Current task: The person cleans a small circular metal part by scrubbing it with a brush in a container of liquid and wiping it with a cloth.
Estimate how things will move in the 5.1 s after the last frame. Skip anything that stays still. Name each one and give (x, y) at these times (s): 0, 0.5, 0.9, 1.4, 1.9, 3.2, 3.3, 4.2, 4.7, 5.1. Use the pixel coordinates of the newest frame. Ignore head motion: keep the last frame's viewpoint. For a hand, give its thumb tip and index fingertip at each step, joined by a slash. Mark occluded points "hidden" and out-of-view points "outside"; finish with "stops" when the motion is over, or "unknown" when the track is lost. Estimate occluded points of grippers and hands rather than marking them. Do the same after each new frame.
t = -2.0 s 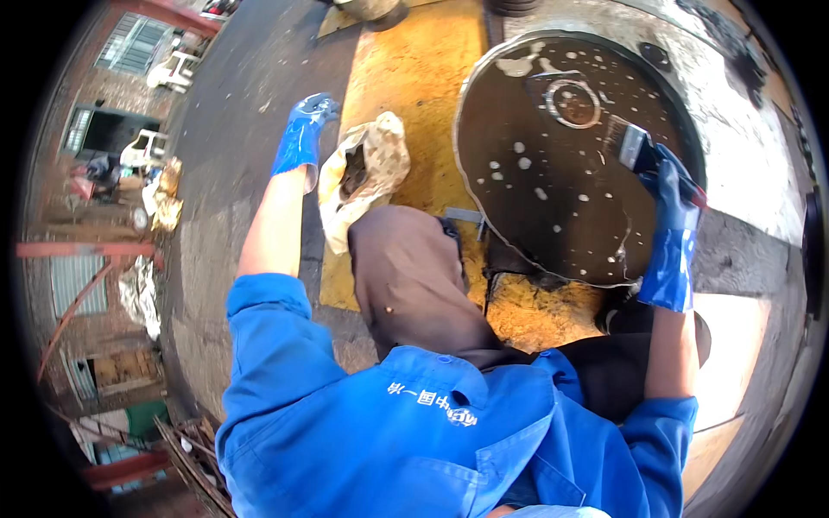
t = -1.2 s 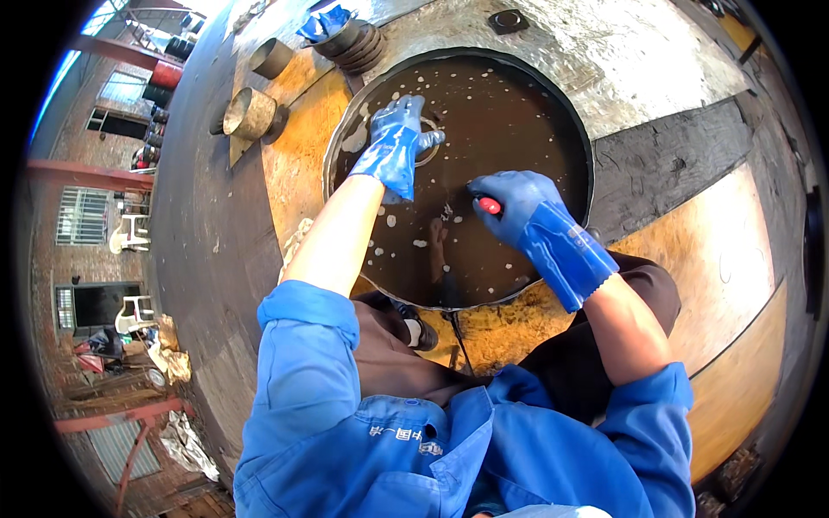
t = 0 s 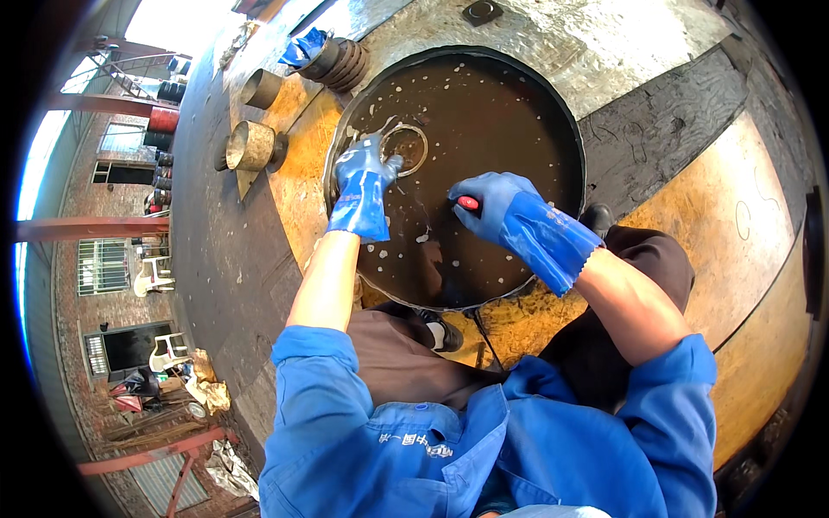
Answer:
paint brush with red-tipped black handle: (465, 203) (463, 205) (461, 192) (466, 186) (445, 197) (461, 189) (455, 194) (456, 181) (463, 170) (455, 186)
small perforated metal disc: hidden hidden (402, 146) (410, 173) (419, 210) (429, 209) (426, 207) (433, 200) (430, 196) (425, 192)
left hand: (397, 159)/(374, 140) (423, 165)/(402, 130) (412, 158)/(389, 131) (403, 173)/(401, 170) (431, 216)/(436, 212) (433, 213)/(435, 204) (427, 213)/(428, 203) (427, 212)/(429, 206) (411, 204)/(418, 196) (416, 201)/(420, 196)
right hand: (461, 207)/(457, 201) (464, 210)/(462, 204) (465, 198)/(465, 193) (461, 199)/(464, 194) (439, 197)/(437, 191) (459, 180)/(465, 181) (455, 185)/(460, 187) (457, 175)/(456, 173) (461, 169)/(460, 161) (457, 179)/(458, 174)

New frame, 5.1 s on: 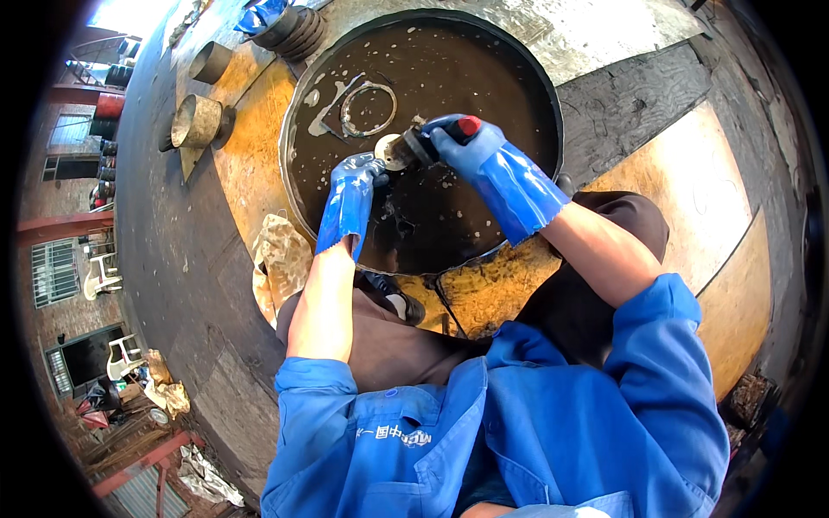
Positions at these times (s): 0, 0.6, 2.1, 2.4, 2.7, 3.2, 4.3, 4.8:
paint brush with red-tipped black handle: (430, 142) (432, 135) (433, 140) (424, 152) (415, 168) (429, 151) (434, 164) (433, 156)
left hand: (382, 162)/(386, 157) (381, 148)/(395, 139) (391, 163)/(387, 158) (388, 160)/(387, 144) (381, 155)/(377, 137) (391, 156)/(380, 140) (392, 162)/(399, 151) (391, 153)/(395, 160)
right hand: (434, 135)/(432, 131) (436, 127)/(428, 126) (430, 143)/(423, 135) (421, 157)/(410, 145) (415, 173)/(401, 160) (426, 155)/(416, 140) (434, 161)/(430, 158) (433, 151)/(430, 147)

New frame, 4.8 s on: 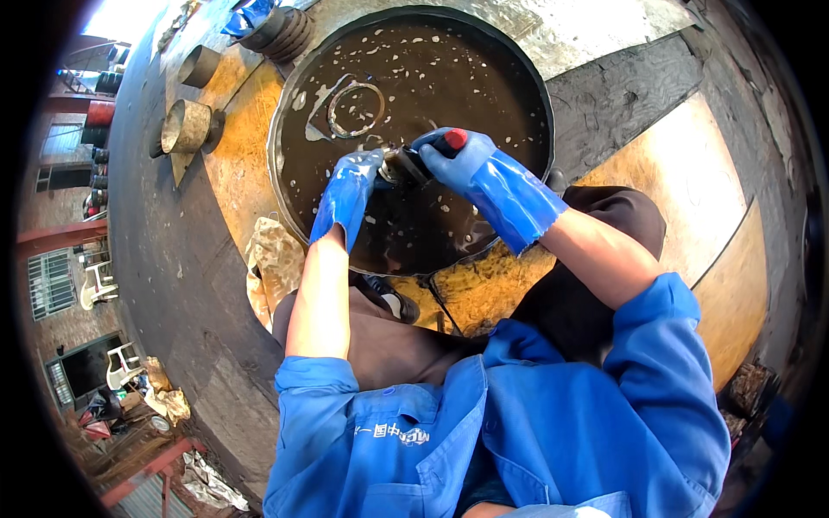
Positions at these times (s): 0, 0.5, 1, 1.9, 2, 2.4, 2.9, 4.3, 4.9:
paint brush with red-tipped black handle: (424, 155) (430, 153) (423, 137) (410, 135) (421, 128) (424, 152) (414, 153) (424, 123) (447, 122)
small perforated metal disc: (389, 166) (387, 161) (386, 159) (385, 157) (391, 158) (388, 143) (374, 155) (375, 146) (404, 130)
left hand: (381, 153)/(385, 160) (372, 163)/(377, 160) (383, 157)/(388, 158) (391, 163)/(401, 153) (390, 162)/(396, 151) (377, 151)/(381, 139) (368, 157)/(375, 148) (366, 154)/(367, 140) (392, 144)/(394, 126)
right hand: (423, 150)/(420, 146) (429, 151)/(425, 148) (421, 139)/(417, 134) (405, 135)/(404, 129) (419, 124)/(420, 123) (420, 148)/(416, 143) (408, 156)/(403, 144) (423, 123)/(418, 114) (421, 128)/(425, 129)

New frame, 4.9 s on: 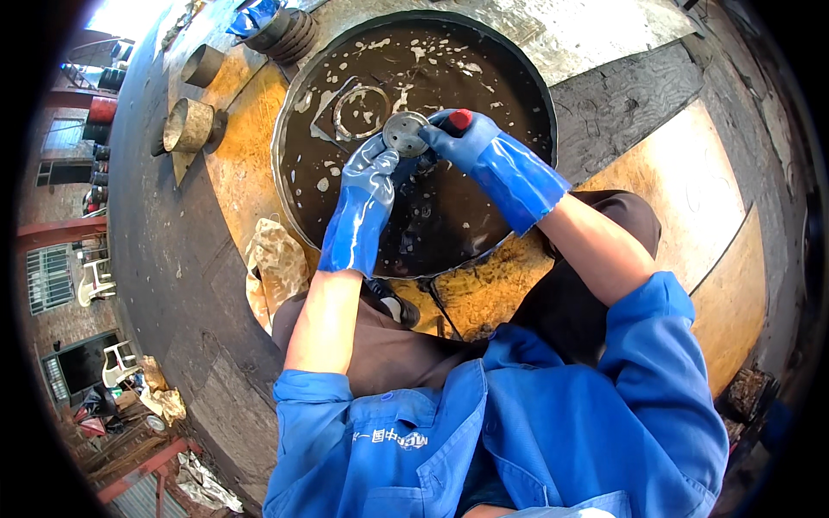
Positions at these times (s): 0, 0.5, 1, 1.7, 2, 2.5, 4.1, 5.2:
paint brush with red-tipped black handle: (449, 126) (439, 139) (425, 152) (425, 147) (423, 146) (432, 134) (441, 121) (438, 130)
small perforated metal disc: (407, 133) (398, 163) (386, 160) (384, 157) (385, 151) (383, 152) (388, 181) (335, 142)
left hand: (395, 147)/(396, 130) (391, 163)/(396, 161) (378, 180)/(386, 167) (377, 160)/(379, 153) (378, 154)/(384, 149) (370, 156)/(378, 153) (391, 165)/(400, 161) (328, 138)/(324, 132)
right hand: (423, 132)/(427, 133) (428, 130)/(432, 131) (417, 155)/(410, 146) (423, 148)/(416, 138) (418, 149)/(412, 139) (424, 135)/(418, 126) (443, 110)/(441, 109) (440, 122)/(436, 118)

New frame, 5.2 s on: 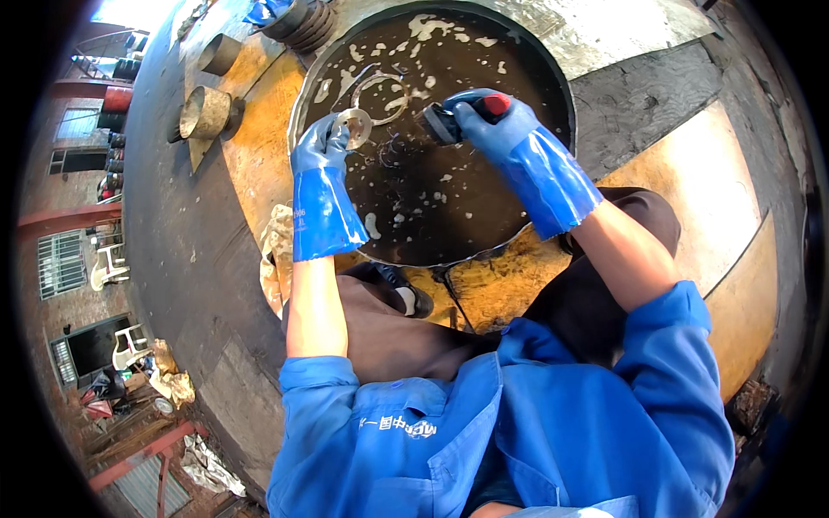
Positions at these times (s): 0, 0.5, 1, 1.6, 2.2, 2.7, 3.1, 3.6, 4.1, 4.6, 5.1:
paint brush with red-tipped black handle: (457, 118) (460, 122) (457, 126) (461, 126) (487, 124) (472, 114) (515, 70) (517, 66) (494, 85) (502, 80) (502, 83)
small perforated metal disc: (352, 128) (291, 152) (289, 171) (278, 177) (255, 251) hidden hidden hidden hidden hidden hidden
left hand: (346, 124)/(342, 118) (280, 148)/(283, 150) (276, 167)/(284, 168) (263, 178)/(275, 178) (233, 267)/(250, 263) (258, 176)/(258, 170) (481, 152)/(463, 102) (491, 167)/(479, 132) (479, 157)/(457, 117) (452, 151)/(466, 111) (456, 140)/(444, 120)
right hand: (459, 110)/(455, 106) (461, 114)/(458, 109) (458, 119)/(454, 113) (463, 119)/(458, 115) (492, 116)/(486, 110) (472, 105)/(463, 98) (508, 60)/(517, 62) (511, 56)/(511, 56) (493, 72)/(492, 71) (498, 68)/(496, 66) (498, 72)/(497, 73)

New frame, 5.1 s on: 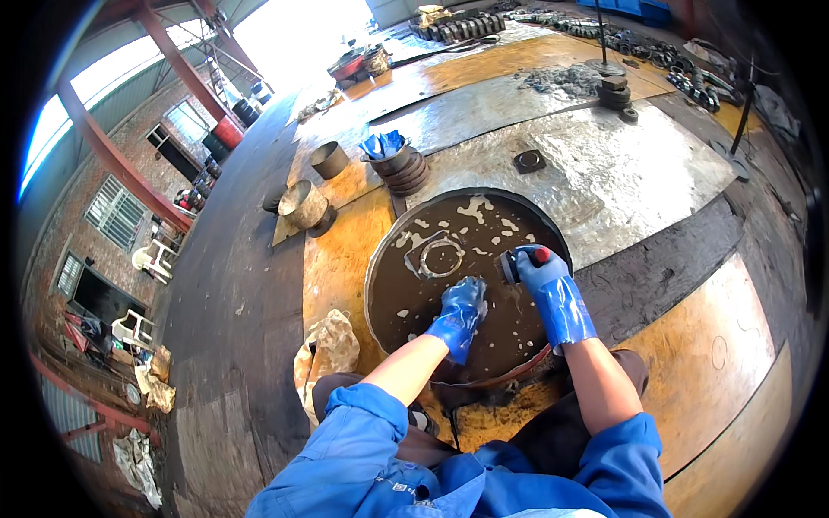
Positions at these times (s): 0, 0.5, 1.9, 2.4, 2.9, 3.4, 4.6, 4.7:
paint brush with red-tipped black handle: (519, 263) (510, 270) (501, 281) (484, 291) (473, 293) (471, 290) (467, 310) (473, 304)
small round metal part: hidden hidden hidden (463, 307) (441, 307) (444, 307) (454, 300) (460, 300)
left hand: (485, 302)/(480, 285) (472, 311)/(474, 283) (472, 309)/(463, 288) (476, 312)/(481, 311) (443, 321)/(448, 308) (443, 324)/(450, 308) (457, 303)/(461, 302) (468, 302)/(471, 302)
right hand: (518, 255)/(518, 255) (506, 264)/(506, 264) (495, 276)/(496, 274) (480, 288)/(480, 286) (471, 286)/(470, 284) (477, 280)/(473, 282) (462, 308)/(460, 302) (471, 301)/(467, 296)

